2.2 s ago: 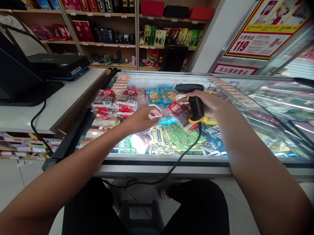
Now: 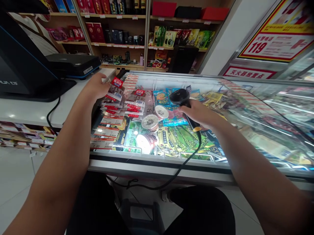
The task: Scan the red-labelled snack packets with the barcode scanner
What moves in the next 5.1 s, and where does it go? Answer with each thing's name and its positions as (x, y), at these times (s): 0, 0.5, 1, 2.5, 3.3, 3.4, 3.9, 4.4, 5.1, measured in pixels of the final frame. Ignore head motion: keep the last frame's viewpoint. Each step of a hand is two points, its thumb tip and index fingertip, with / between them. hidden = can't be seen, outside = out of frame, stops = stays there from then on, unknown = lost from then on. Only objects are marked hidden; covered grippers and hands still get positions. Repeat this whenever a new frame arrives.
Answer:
black and yellow barcode scanner: (185, 106) (176, 106) (172, 109) (175, 115) (172, 111) (172, 108) (142, 80) (119, 79) (121, 85)
red-labelled snack packet: (115, 89) (115, 97) (118, 98) hidden (115, 96) stops
left hand: (115, 83)/(107, 78) (116, 97)/(108, 96) (121, 98)/(112, 95) (111, 63)/(127, 97) (172, 113)/(171, 122) (175, 116)/(175, 122) (153, 71)/(150, 85) (123, 72)/(124, 85) (126, 74)/(125, 86)
right hand: (177, 109)/(181, 113) (169, 113)/(172, 112) (166, 120)/(171, 103) (255, 60)/(222, 104) (169, 120)/(176, 117) (166, 116)/(175, 118) (163, 85)/(161, 92) (137, 102)/(147, 100) (151, 102)/(155, 109)

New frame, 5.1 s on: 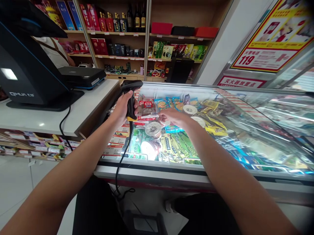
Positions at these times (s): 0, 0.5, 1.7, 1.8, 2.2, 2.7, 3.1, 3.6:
black and yellow barcode scanner: (131, 99) (140, 107) (135, 106) (134, 106) (142, 112) (145, 116) (145, 115) (140, 109)
red-labelled snack packet: (147, 109) (161, 96) (171, 107) (173, 107) (173, 107) hidden hidden hidden
red-labelled snack packet: hidden hidden (143, 109) (143, 109) (151, 112) (159, 101) (161, 100) (171, 107)
left hand: (135, 89)/(134, 98) (145, 97)/(144, 112) unknown
right hand: (155, 111)/(159, 118) (166, 100)/(169, 108) (174, 106)/(175, 108) (160, 108)/(160, 113) (155, 110)/(157, 114) (164, 104)/(167, 107) (166, 102)/(169, 106) (181, 108)/(183, 110)

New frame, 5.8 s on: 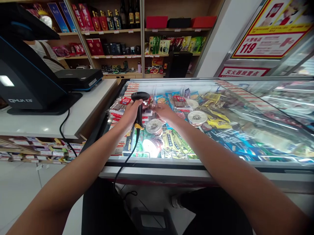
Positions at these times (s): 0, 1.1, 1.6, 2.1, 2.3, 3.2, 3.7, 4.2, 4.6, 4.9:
black and yellow barcode scanner: (139, 107) (139, 109) (139, 110) (140, 111) (140, 110) (139, 110) (143, 117) (143, 114) stops
red-labelled snack packet: (148, 106) (166, 95) (176, 100) (180, 102) (180, 102) hidden hidden hidden hidden hidden
red-labelled snack packet: hidden hidden (144, 108) (146, 110) (152, 103) (166, 96) (175, 100) stops
red-labelled snack packet: hidden hidden hidden hidden hidden hidden hidden (152, 115) (157, 100) (158, 100)
right hand: (150, 108)/(153, 111) (174, 96)/(176, 98) (165, 103)/(164, 107) (151, 109)/(153, 114) (161, 102)/(161, 104) (178, 95)/(177, 96) (168, 103)/(166, 103) (155, 110)/(155, 111) (163, 102)/(163, 102) (163, 103)/(163, 102)

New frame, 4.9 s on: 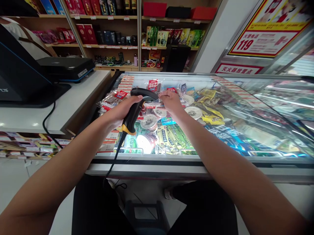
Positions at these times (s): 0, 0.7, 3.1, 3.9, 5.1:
black and yellow barcode scanner: (136, 108) (138, 113) (118, 101) hidden (133, 107)
red-labelled snack packet: (152, 93) (170, 96) (166, 95) stops
red-labelled snack packet: hidden hidden (131, 105) (143, 99) (155, 91)
left hand: (143, 95)/(146, 104) (148, 105)/(145, 110) (123, 94)/(124, 101) unknown
right hand: (159, 97)/(158, 96) (176, 92)/(174, 89) (147, 102)/(146, 104) (152, 98)/(153, 98) (165, 90)/(167, 90)

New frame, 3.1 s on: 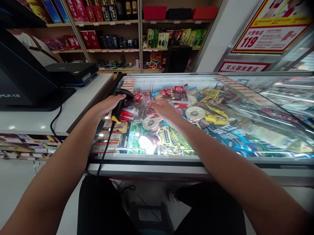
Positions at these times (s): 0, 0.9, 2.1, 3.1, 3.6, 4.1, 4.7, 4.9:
black and yellow barcode scanner: (120, 103) hidden (135, 108) (131, 105) (131, 107) (136, 108) (137, 109) (132, 105)
red-labelled snack packet: (133, 106) (144, 100) (156, 92) (197, 98) (196, 101) stops
red-labelled snack packet: hidden hidden hidden (140, 108) (140, 110) (152, 97) (156, 95) (180, 80)
right hand: (149, 103)/(147, 105) (153, 99)/(155, 99) (166, 90)/(168, 91) (206, 94)/(204, 90) (147, 110)/(149, 116) (160, 93)/(162, 97) (165, 88)/(168, 93) (188, 79)/(186, 80)

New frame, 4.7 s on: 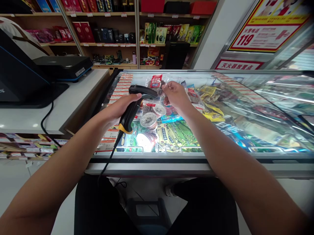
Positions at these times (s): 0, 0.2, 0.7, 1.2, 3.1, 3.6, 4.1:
black and yellow barcode scanner: (134, 106) (129, 102) (125, 102) (131, 104) (130, 104) (128, 106) hidden
red-labelled snack packet: (154, 91) (178, 75) (189, 93) (191, 95) hidden hidden hidden
red-labelled snack packet: hidden (137, 104) (137, 104) (142, 106) (181, 76) (186, 85) (190, 94)
red-labelled snack packet: hidden hidden hidden hidden hidden (135, 107) (143, 110)
left hand: (142, 93)/(143, 101) (137, 91)/(137, 98) (133, 92)/(133, 97) (138, 94)/(137, 100) (138, 92)/(137, 101) (136, 97)/(134, 103) unknown
right hand: (164, 84)/(166, 89) (187, 75)/(184, 77) (186, 84)/(188, 87) (149, 99)/(152, 103) (193, 72)/(189, 73) unknown

